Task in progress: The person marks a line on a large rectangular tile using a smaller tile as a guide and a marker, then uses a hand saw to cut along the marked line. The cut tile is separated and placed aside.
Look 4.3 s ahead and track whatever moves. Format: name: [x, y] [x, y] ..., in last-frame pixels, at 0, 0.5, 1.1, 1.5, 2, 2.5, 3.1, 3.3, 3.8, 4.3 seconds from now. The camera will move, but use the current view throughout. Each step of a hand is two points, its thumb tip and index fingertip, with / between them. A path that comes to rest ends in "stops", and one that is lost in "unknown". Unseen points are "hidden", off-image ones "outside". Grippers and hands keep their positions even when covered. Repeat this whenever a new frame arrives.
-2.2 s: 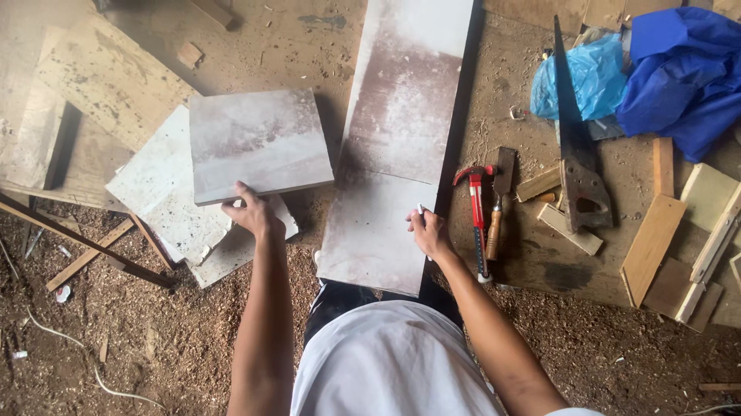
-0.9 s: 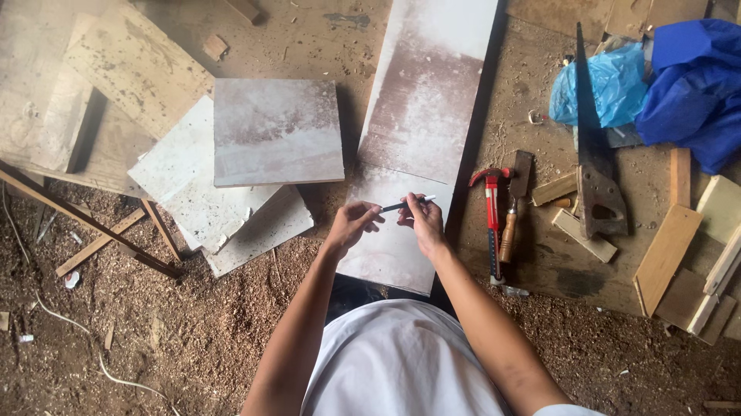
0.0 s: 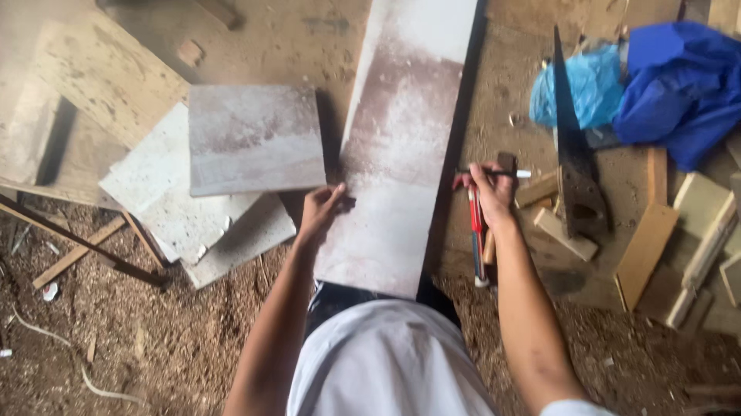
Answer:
black marker with white ends: [498, 173] [453, 230] [433, 227] [432, 225] [432, 225] [432, 225] [438, 230] [433, 226] [437, 232] [433, 226]
left hand: [345, 183]/[349, 191] [409, 218]/[405, 215] [409, 226]/[409, 216] stops
right hand: [475, 159]/[475, 164] [437, 211]/[440, 213] [428, 212]/[431, 210] [426, 211]/[431, 209] [428, 211]/[432, 210] [428, 211]/[431, 210] [434, 213]/[438, 213] [428, 210]/[432, 210] [435, 213]/[438, 213] [428, 211]/[431, 211]

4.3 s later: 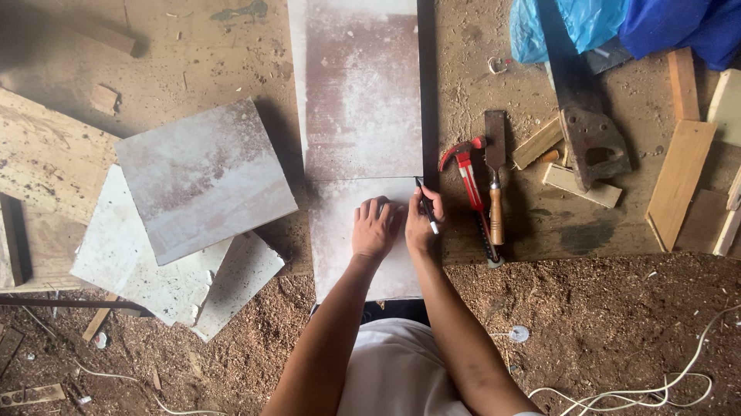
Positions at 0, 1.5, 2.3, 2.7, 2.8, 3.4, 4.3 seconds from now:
black marker with white ends: [427, 207] [437, 213] [438, 247] [435, 253] [437, 258] [437, 247] [391, 246]
small white marker cap: hidden hidden [385, 233] [388, 243] [391, 246] [397, 251] hidden
left hand: [400, 215]/[396, 205] [400, 212]/[396, 204] [375, 236]/[379, 233] [379, 245]/[383, 243] [381, 245]/[385, 248] [385, 251]/[390, 256] [358, 216]/[367, 232]
right hand: [418, 191]/[421, 190] [428, 192]/[432, 192] [422, 226]/[415, 237] [415, 234]/[409, 244] [416, 232]/[408, 244] [410, 227]/[405, 242] [392, 243]/[389, 233]

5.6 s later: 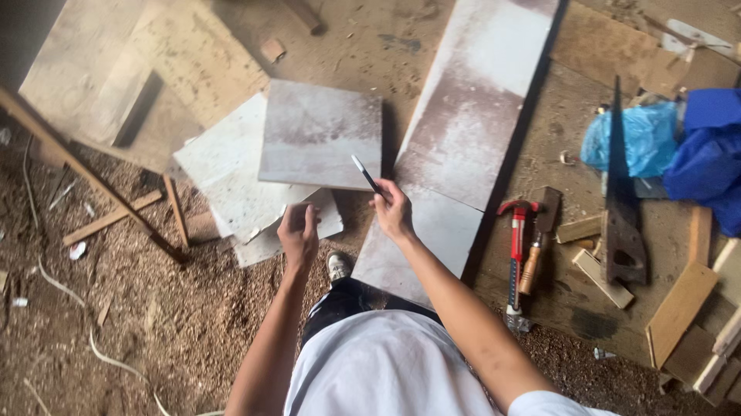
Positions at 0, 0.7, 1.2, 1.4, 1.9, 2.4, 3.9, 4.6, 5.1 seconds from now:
small square white-and-brown tile: [322, 136] [322, 136] [335, 142] [372, 152] [437, 231] [438, 240] [430, 252] [431, 254] [427, 266]
black marker with white ends: [369, 179] [419, 153] stops
left hand: [311, 207]/[313, 205] [276, 210]/[268, 199] [283, 174]/[281, 165] [312, 188]/[311, 175] [374, 247]/[371, 239] [378, 257]/[375, 252] [359, 268]/[346, 253] [377, 251]/[357, 228] [385, 269]/[364, 241]
right hand: [377, 195]/[376, 181] [322, 195]/[319, 194] [391, 179]/[403, 177] [423, 201]/[423, 198] [465, 282]/[477, 278] [463, 290]/[474, 285] [448, 317]/[454, 319] [475, 274]/[496, 269] [465, 290]/[494, 288]

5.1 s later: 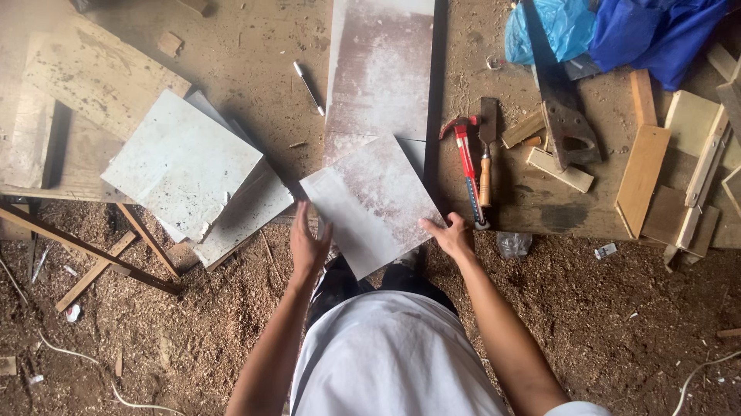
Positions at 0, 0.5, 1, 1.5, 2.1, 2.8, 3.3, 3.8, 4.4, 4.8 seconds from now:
small square white-and-brown tile: [373, 206] [381, 187] [379, 191] stops
left hand: [332, 221]/[303, 200] [326, 214]/[295, 185] [323, 229]/[315, 238] [322, 186]/[297, 160] [337, 233]/[299, 175] [337, 237]/[314, 237] [352, 241]/[318, 186] [338, 252]/[316, 205] [332, 244]/[327, 233] [325, 248]/[323, 240]
right hand: [422, 219]/[453, 211] [447, 207]/[456, 194] [414, 188]/[441, 164] [419, 215]/[438, 195] [427, 209]/[453, 193] [409, 202]/[431, 179] [397, 256]/[433, 204] [402, 258]/[431, 211] stops

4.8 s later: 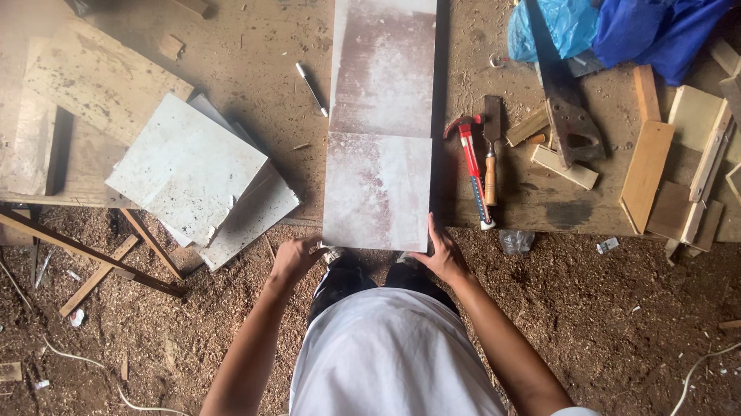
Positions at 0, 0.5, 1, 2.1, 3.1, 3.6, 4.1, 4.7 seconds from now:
left hand: [327, 248]/[326, 240] [329, 251]/[329, 242] [336, 202]/[321, 180] [335, 137]/[332, 134] [333, 143]/[330, 136] [334, 142]/[332, 134] [334, 144]/[332, 139] [335, 135]/[331, 132]
right hand: [408, 255]/[433, 211] [412, 254]/[431, 227] [420, 251]/[432, 238] [422, 149]/[434, 148] [423, 159]/[432, 156] stops

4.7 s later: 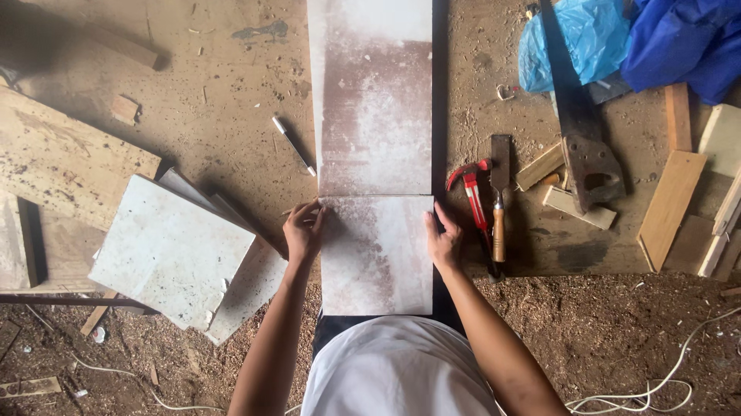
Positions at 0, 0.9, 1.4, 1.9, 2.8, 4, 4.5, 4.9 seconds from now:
small square white-and-brown tile: [376, 255] [382, 238] [381, 240] [382, 237] [379, 223] [384, 235] [380, 244] [379, 248]
left hand: [325, 209]/[320, 201] [359, 299]/[320, 254] [351, 291]/[324, 256] [350, 289]/[329, 253] [339, 284]/[324, 273] [333, 213]/[306, 199] [331, 201]/[323, 196] [331, 204]/[323, 200]
right hand: [426, 215]/[436, 202] [401, 297]/[438, 239] [411, 292]/[436, 245] [413, 292]/[437, 245] [425, 276]/[436, 264] [430, 210]/[450, 192] [423, 193]/[441, 183] [423, 203]/[439, 195]

